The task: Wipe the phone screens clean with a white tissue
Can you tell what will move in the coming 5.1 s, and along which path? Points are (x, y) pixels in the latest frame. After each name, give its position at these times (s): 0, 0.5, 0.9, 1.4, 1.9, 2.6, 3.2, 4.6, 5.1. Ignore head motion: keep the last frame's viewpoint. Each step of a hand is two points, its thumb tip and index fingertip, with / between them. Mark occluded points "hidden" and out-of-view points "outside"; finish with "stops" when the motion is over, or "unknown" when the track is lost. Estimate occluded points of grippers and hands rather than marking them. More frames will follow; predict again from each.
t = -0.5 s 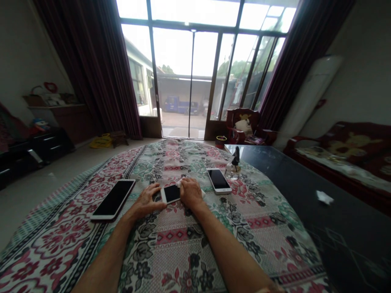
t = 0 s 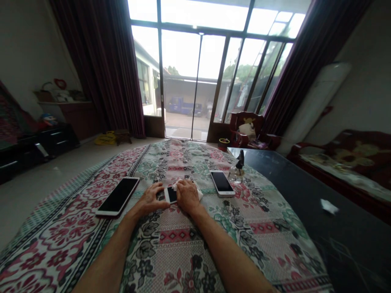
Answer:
white tissue: (197, 191) (200, 191) (199, 191) (171, 189) (173, 197) (170, 190) (171, 191) (172, 186) (175, 191)
right hand: (177, 189)/(174, 189) (183, 187)/(179, 186) (181, 188)/(178, 187) (171, 191)/(167, 188) (175, 205)/(168, 202) (170, 197)/(164, 196) (173, 196)/(167, 193) (175, 189)/(169, 188) (176, 199)/(170, 198)

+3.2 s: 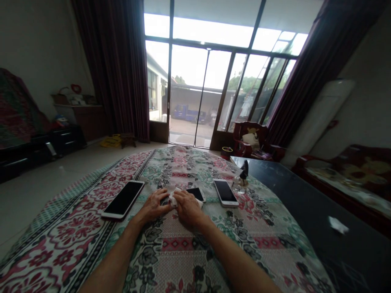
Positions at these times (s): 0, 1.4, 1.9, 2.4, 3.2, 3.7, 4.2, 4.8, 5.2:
white tissue: (175, 197) (175, 192) (179, 198) (178, 193) (186, 189) (190, 199) (195, 185) (199, 195) (195, 186)
right hand: (177, 202)/(171, 200) (178, 196)/(173, 194) (180, 206)/(174, 204) (180, 197)/(175, 195) (187, 192)/(181, 192) (194, 206)/(186, 199) (197, 188)/(191, 185) (203, 203)/(196, 193) (197, 189)/(192, 185)

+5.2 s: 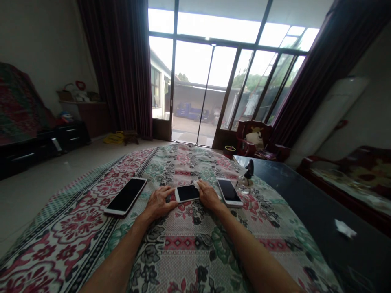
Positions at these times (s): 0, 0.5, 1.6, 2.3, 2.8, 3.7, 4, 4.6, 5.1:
white tissue: (197, 185) (200, 191) (193, 193) (198, 188) (179, 197) (188, 192) (178, 197) (197, 187) (177, 194)
right hand: (200, 188)/(194, 184) (204, 198)/(197, 190) (195, 200)/(190, 190) (200, 195)/(195, 188) (182, 203)/(176, 197) (190, 199)/(184, 193) (182, 203)/(177, 199) (201, 193)/(195, 188) (181, 202)/(176, 200)

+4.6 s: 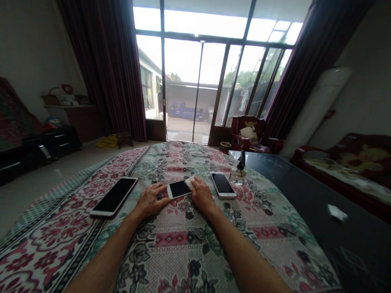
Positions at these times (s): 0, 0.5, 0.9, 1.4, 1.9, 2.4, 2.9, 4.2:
white tissue: (190, 182) (169, 190) (190, 180) (169, 188) (195, 179) (173, 185) (192, 176) (185, 185)
right hand: (194, 187)/(189, 184) (173, 198)/(168, 196) (191, 187)/(187, 183) (171, 199)/(167, 193) (194, 186)/(192, 181) (176, 193)/(170, 188) (191, 184)/(189, 179) (182, 193)/(182, 192)

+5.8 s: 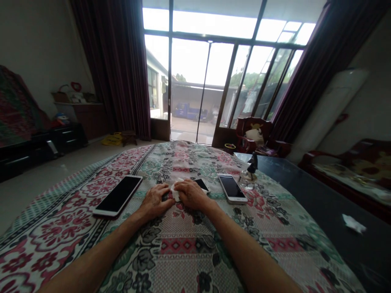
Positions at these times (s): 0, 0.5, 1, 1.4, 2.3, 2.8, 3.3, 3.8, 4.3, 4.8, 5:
white tissue: (176, 190) (178, 190) (177, 196) (179, 189) (200, 186) (181, 189) (203, 186) (180, 193) (200, 182) (188, 186) (199, 181)
left hand: (174, 199)/(173, 191) (170, 194)/(174, 186) (166, 192)/(173, 186) stops
right hand: (179, 192)/(173, 193) (181, 192)/(173, 194) (183, 198)/(174, 204) (183, 191)/(177, 192) (204, 193)/(195, 193) (183, 201)/(176, 202) (208, 192)/(197, 192) (184, 199)/(174, 199) (202, 188)/(193, 184) (191, 190)/(182, 190) (202, 186)/(193, 182)

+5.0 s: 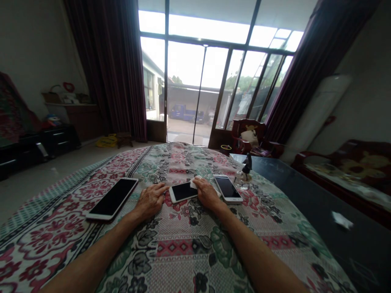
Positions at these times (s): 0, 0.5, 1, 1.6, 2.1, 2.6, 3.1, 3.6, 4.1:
white tissue: (195, 182) (175, 194) (193, 182) (182, 185) (194, 183) (198, 186) (198, 195) (195, 201) (199, 187)
right hand: (198, 187)/(190, 184) (176, 205)/(170, 201) (194, 186)/(187, 184) (184, 190)/(177, 188) (197, 186)/(192, 184) (202, 196)/(195, 193) (205, 203)/(197, 200) (182, 225)/(175, 198) (201, 202)/(195, 186)

